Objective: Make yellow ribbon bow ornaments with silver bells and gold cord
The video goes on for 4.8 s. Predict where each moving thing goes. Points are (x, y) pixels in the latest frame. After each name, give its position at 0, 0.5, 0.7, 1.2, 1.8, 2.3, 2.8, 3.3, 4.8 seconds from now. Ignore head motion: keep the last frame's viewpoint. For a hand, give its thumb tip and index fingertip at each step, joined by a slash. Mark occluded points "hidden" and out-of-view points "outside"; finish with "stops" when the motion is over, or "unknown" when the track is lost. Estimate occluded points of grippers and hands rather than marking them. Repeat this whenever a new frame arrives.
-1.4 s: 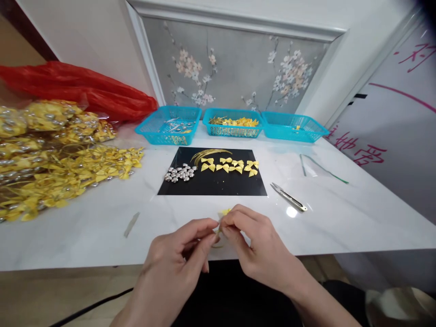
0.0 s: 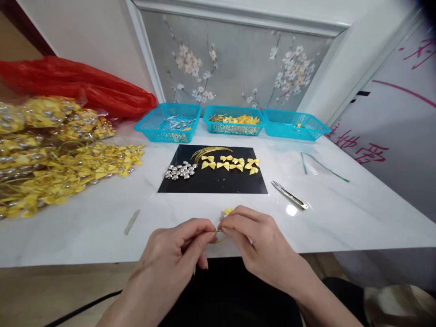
yellow ribbon bow with silver bell: (227, 212) (227, 212) (227, 212) (228, 222) (222, 222) (216, 222) (209, 227) stops
gold cord loop: (219, 234) (218, 236) (218, 235) (222, 232) (218, 242) (213, 245) (213, 247) (212, 245) (208, 244)
left hand: (210, 231)/(215, 240) (211, 232)/(216, 231) (211, 231)/(216, 223) (216, 225)/(221, 236) (219, 226)/(222, 239) (214, 227)/(223, 239) (203, 233)/(216, 244) (202, 242)/(208, 237) (204, 227)/(200, 219)
right hand: (232, 228)/(216, 236) (228, 228)/(217, 241) (230, 227)/(217, 237) (236, 214)/(224, 216) (237, 210)/(226, 215) (227, 210)/(221, 218) (225, 234)/(212, 237) (226, 229)/(213, 242) (242, 210)/(219, 199)

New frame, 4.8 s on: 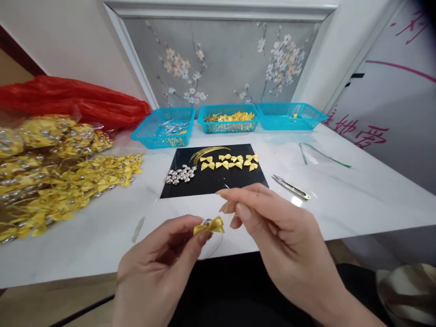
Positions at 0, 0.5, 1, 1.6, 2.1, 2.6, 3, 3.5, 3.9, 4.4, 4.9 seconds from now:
gold cord loop: (212, 245) (202, 248) (206, 240) (207, 240) (207, 241) (202, 248) (202, 251) (202, 251) (201, 251) (202, 253) (207, 251)
thin sewing needle: (227, 187) (218, 213) (211, 234) (215, 229) (214, 230) (213, 231) (214, 232) hidden hidden hidden hidden
left hand: (207, 229)/(202, 221) (201, 228)/(193, 220) (201, 224)/(193, 218) (202, 225)/(193, 218) (202, 226)/(195, 220) (206, 233)/(198, 223) (208, 233)/(200, 222) (207, 233)/(199, 223) (202, 234)/(195, 221) (203, 233)/(198, 224) (206, 233)/(200, 231)
right hand: (240, 209)/(216, 201) (178, 288)/(153, 315) (235, 230)/(215, 241) (230, 232)/(218, 242) (231, 229)/(218, 241) (228, 228)/(217, 241) (230, 230)/(216, 242) (231, 232)/(217, 242) (230, 235)/(216, 246) (233, 232)/(218, 245) (237, 233)/(216, 241)

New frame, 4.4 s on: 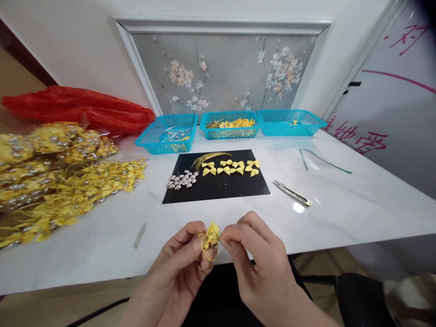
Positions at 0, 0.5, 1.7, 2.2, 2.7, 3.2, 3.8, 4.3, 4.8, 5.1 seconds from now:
yellow ribbon bow with silver bell: (211, 236) (211, 240) (210, 243) (202, 247) (206, 253) (205, 254) (167, 240) (174, 238) (179, 242) (181, 248)
gold cord loop: (206, 258) (211, 256) (213, 264) (206, 266) (209, 276) (204, 277) (171, 264) (178, 258) (175, 267) (180, 268)
left hand: (207, 238)/(202, 229) (210, 238)/(203, 236) (211, 238)/(211, 242) (206, 240)/(206, 240) (213, 248)/(210, 246) (205, 246)/(201, 240) (168, 250)/(145, 249) (175, 248)/(158, 247) (175, 260)/(161, 254) (180, 254)/(172, 242)
right hand: (236, 238)/(222, 250) (241, 238)/(220, 247) (220, 234)/(213, 244) (215, 234)/(207, 253) (196, 227)/(191, 252) (174, 225)/(172, 241) (206, 240)/(198, 260) (213, 247)/(193, 254) (200, 244)/(189, 247) (196, 245)/(179, 264)

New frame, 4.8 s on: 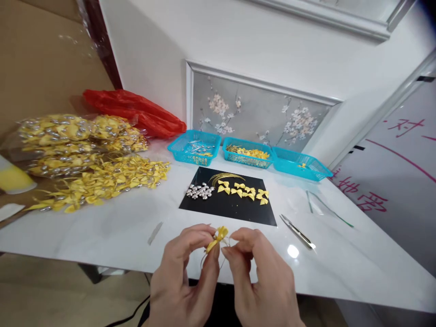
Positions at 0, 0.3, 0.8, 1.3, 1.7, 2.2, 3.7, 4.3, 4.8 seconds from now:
yellow ribbon bow with silver bell: (217, 238) (218, 244) (213, 237) (222, 244) (231, 252) (236, 251) (239, 240) stops
gold cord loop: (213, 257) (213, 260) (217, 256) (221, 265) (229, 269) (233, 267) (234, 259) stops
left hand: (207, 253)/(210, 241) (211, 250)/(213, 236) (205, 245)/(203, 237) (214, 250)/(216, 240) (220, 251)/(226, 243) (227, 254)/(237, 254) (231, 241)/(239, 252) (225, 240)/(241, 250) (240, 242)/(238, 255)
right hand: (235, 244)/(228, 243) (232, 243)/(219, 254) unknown

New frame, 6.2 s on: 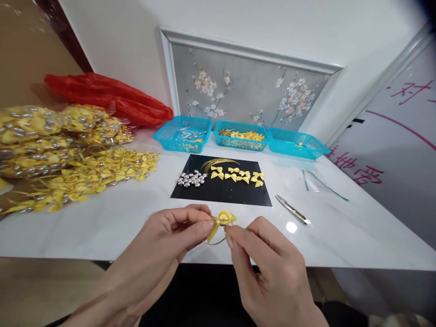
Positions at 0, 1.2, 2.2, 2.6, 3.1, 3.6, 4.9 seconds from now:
yellow ribbon bow with silver bell: (221, 223) (224, 228) (224, 237) (224, 237) (227, 247) (230, 247) (231, 236)
gold cord loop: (217, 237) (225, 236) hidden hidden hidden hidden (237, 248)
left hand: (219, 220)/(214, 231) (226, 227)/(228, 230) (227, 242)/(225, 244) (229, 244)/(225, 241) (235, 256)/(234, 252) (238, 256)/(234, 252) (226, 240)/(232, 239)
right hand: (239, 237)/(222, 243) (244, 227)/(224, 234) (240, 228)/(224, 242) (245, 227)/(225, 240) (240, 233)/(228, 248) (249, 230)/(231, 249) (237, 224)/(243, 247)

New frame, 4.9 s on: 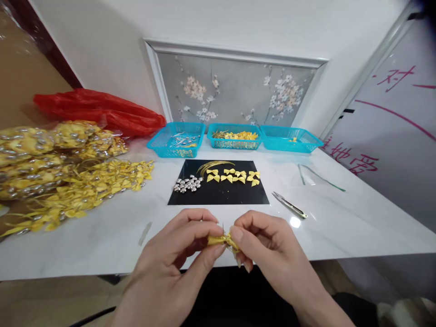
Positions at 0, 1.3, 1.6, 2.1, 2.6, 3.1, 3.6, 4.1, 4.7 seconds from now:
yellow ribbon bow with silver bell: (224, 240) (220, 237) (221, 237) (216, 236) (215, 237) (217, 243) (215, 234) (219, 246) (223, 239)
gold cord loop: (230, 252) (221, 247) (220, 255) (212, 254) (215, 259) (214, 255) (213, 251) (214, 264) hidden
thin sewing needle: (223, 228) hidden hidden (243, 207) hidden hidden hidden (252, 194) hidden
left hand: (220, 244)/(225, 243) (206, 232)/(221, 244) (208, 234)/(222, 241) (198, 240)/(210, 241) (204, 242)/(201, 226) (212, 240)/(214, 248) (213, 230)/(214, 240) (203, 246)/(210, 240) (223, 261)/(235, 271)
right hand: (229, 228)/(237, 250) (241, 231)/(236, 244) (238, 221)/(236, 238) (248, 213)/(246, 209) (224, 239)/(227, 253) (225, 227)/(241, 260) (243, 226)/(228, 241) (252, 203)/(250, 187) (197, 288)/(189, 318)

